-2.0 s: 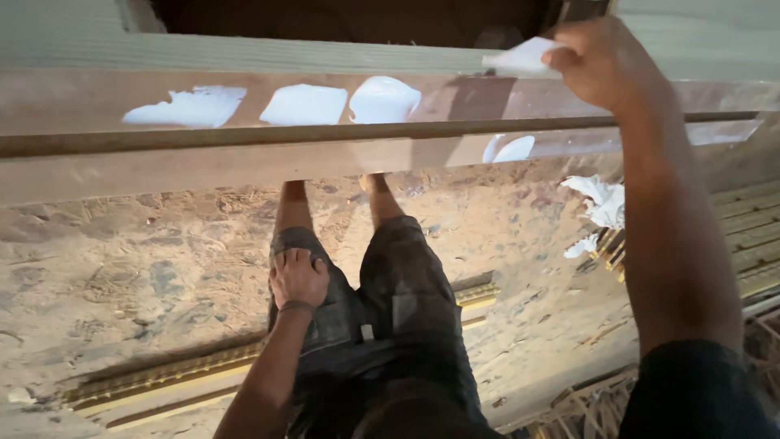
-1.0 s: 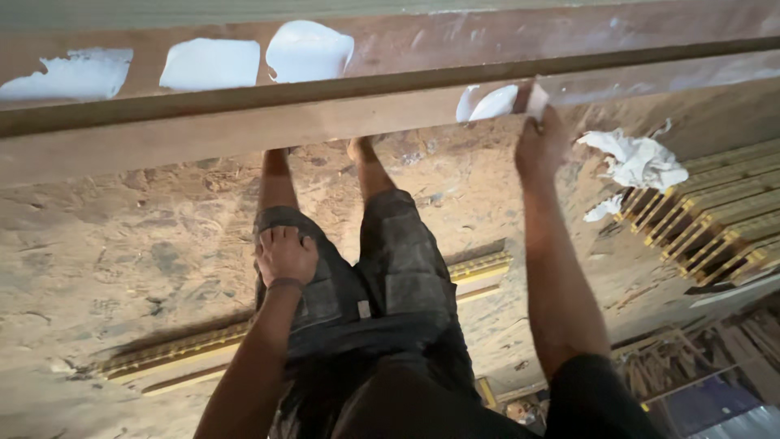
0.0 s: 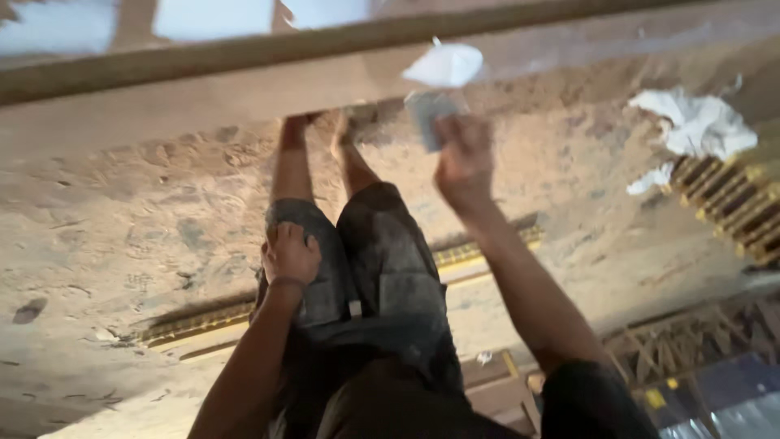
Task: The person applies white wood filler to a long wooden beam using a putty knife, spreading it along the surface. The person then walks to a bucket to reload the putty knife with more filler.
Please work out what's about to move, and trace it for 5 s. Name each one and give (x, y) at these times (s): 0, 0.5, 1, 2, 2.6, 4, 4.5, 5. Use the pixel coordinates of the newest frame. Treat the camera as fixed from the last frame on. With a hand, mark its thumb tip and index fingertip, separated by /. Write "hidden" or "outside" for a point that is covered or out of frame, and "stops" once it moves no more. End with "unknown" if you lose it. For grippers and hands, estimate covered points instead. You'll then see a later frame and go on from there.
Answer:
grey flat putty scraper: (434, 119) (442, 74) (324, 104) (416, 106) (467, 43) (255, 153) (341, 121) (409, 88)
left hand: (312, 241)/(301, 236) (280, 259)/(269, 253) (263, 267)/(255, 263) (273, 268)/(265, 265) stops
right hand: (458, 145)/(454, 121) (456, 105)/(453, 76) (339, 137)/(321, 107) (421, 131)/(411, 101) (496, 48)/(501, 49) (284, 165)/(255, 137) (363, 123)/(343, 116) (425, 132)/(406, 101)

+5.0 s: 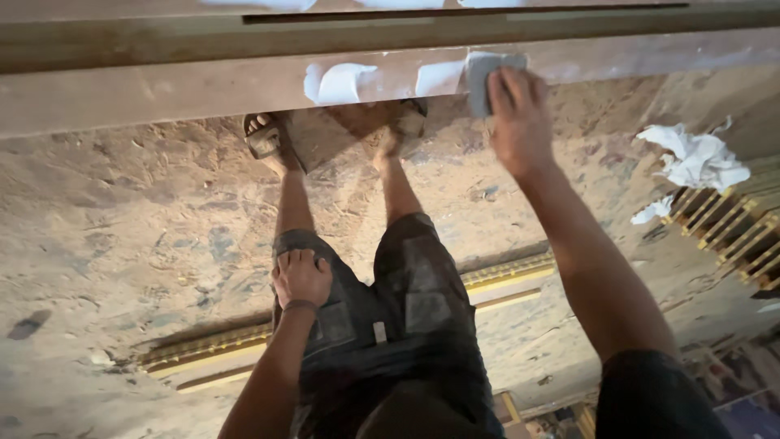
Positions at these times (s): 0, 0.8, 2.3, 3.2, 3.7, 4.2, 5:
grey flat putty scraper: (495, 80) (516, 101) (293, 140) (316, 55) (364, 101) (563, 62) outside
right hand: (503, 123)/(493, 91) (518, 122)/(517, 94) (317, 163)/(286, 138) (339, 72)/(343, 73) (379, 125)/(361, 90) (560, 82)/(564, 67) (397, 27)/outside

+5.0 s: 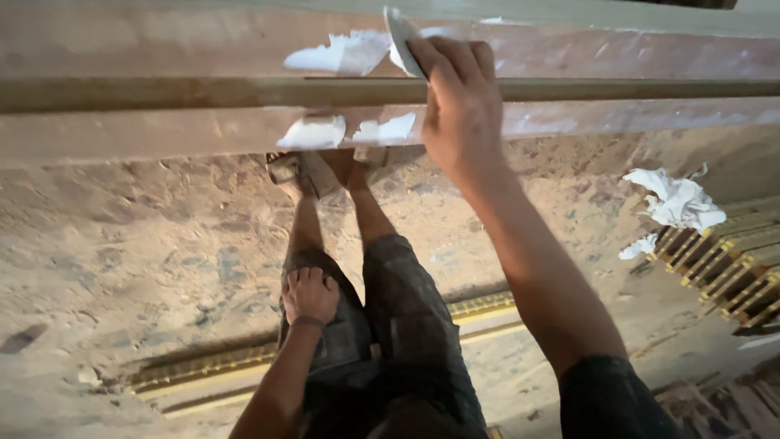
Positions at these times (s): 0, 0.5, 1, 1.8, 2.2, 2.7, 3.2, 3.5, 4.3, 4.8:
grey flat putty scraper: (406, 44) (522, 5) (524, 10) (655, 45) (469, 63) (512, 62) (557, 60) (585, 59) (504, 70) (304, 81)
left hand: (329, 280)/(320, 279) (331, 280)/(322, 279) (330, 281)/(322, 281) (329, 279)/(319, 277) (328, 280)/(318, 278) (331, 280)/(321, 278) (334, 277)/(324, 276) (326, 268)/(313, 260) (228, 245)/(222, 236) (224, 255)/(218, 253)
right hand: (426, 86)/(413, 55) (539, 12)/(549, 0) (575, 19)/(592, 4) (639, 68)/(647, 52) (487, 92)/(484, 71) (595, 18)/(594, 34) unknown

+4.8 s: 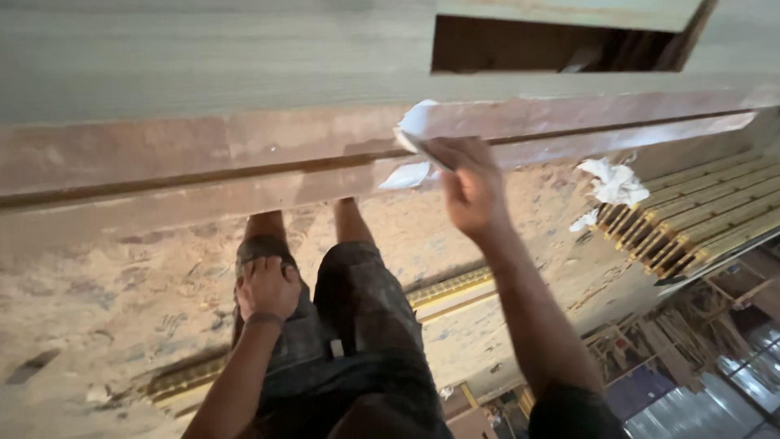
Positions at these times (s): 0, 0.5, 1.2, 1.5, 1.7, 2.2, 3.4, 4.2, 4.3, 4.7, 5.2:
grey flat putty scraper: (420, 148) (427, 157) (442, 83) (492, 101) (482, 135) (497, 114) (289, 63) (372, 167) (444, 139) (302, 206) (313, 208)
left hand: (288, 268)/(278, 266) (300, 270)/(288, 270) (297, 271)/(287, 271) (295, 270)/(285, 270) (293, 272)/(284, 271) (294, 272)/(283, 271) (292, 273)/(283, 270) (285, 286)/(275, 282) (286, 288)/(275, 283) (284, 295)/(272, 288) (221, 319)/(208, 316)
right hand: (441, 165)/(427, 142) (436, 177)/(429, 149) (453, 81)/(468, 81) (511, 105)/(511, 100) (496, 148)/(491, 130) (491, 133)/(499, 117) (312, 74)/(313, 55) (393, 183)/(387, 166) (432, 159)/(430, 139) (337, 203)/(310, 192) (346, 212)/(343, 191)

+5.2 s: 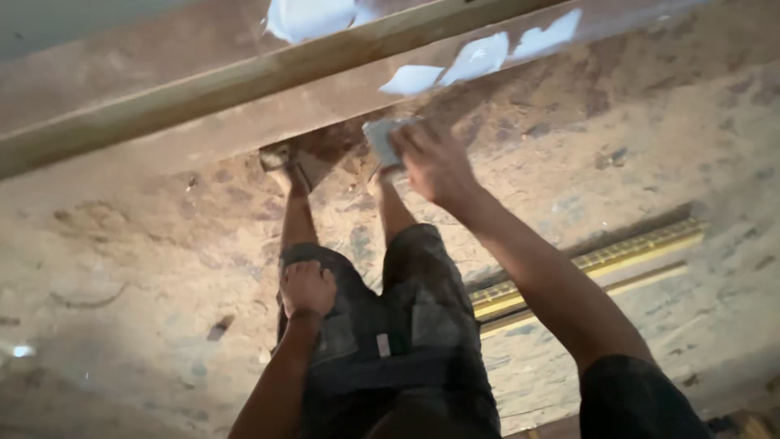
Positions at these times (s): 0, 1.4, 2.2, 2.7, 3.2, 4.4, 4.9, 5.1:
grey flat putty scraper: (389, 140) (484, 57) (332, 108) (384, 132) (343, 104) (208, 173) (283, 178) (291, 85)
right hand: (427, 141)/(417, 114) (499, 91)/(483, 72) (361, 127)/(352, 109) (401, 149)/(397, 112) (354, 139)/(352, 119) (238, 184)/(226, 163) (304, 177)/(282, 163) (317, 92)/(315, 92)

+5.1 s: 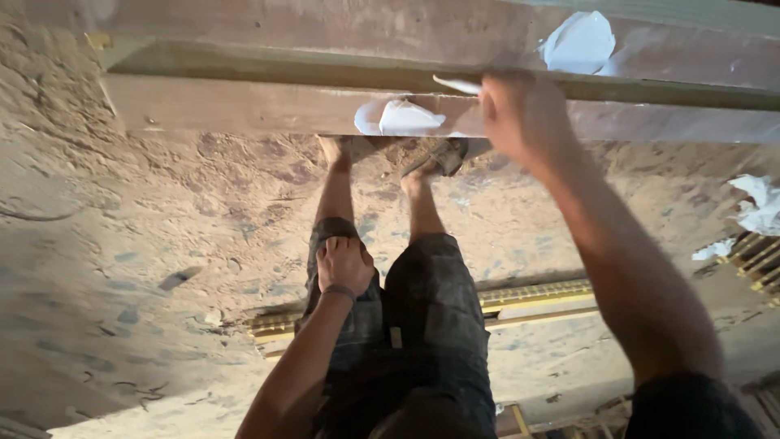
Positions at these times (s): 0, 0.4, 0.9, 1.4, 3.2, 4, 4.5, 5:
grey flat putty scraper: (459, 85) (453, 85) (497, 116) (514, 155) (619, 110) (497, 126) (716, 82) (442, 52)
left hand: (365, 254)/(355, 246) (363, 251)/(353, 246) (360, 252)/(350, 249) (359, 251)/(348, 249) (356, 241)/(345, 239) (358, 240)/(348, 237) (355, 235)/(345, 232) (367, 223)/(354, 218)
right hand: (486, 102)/(481, 101) (479, 99)/(478, 89) (514, 131)/(505, 115) (514, 175)/(517, 157) (614, 133)/(610, 114) (488, 154)/(495, 135) (698, 105)/(708, 81) (449, 70)/(452, 46)

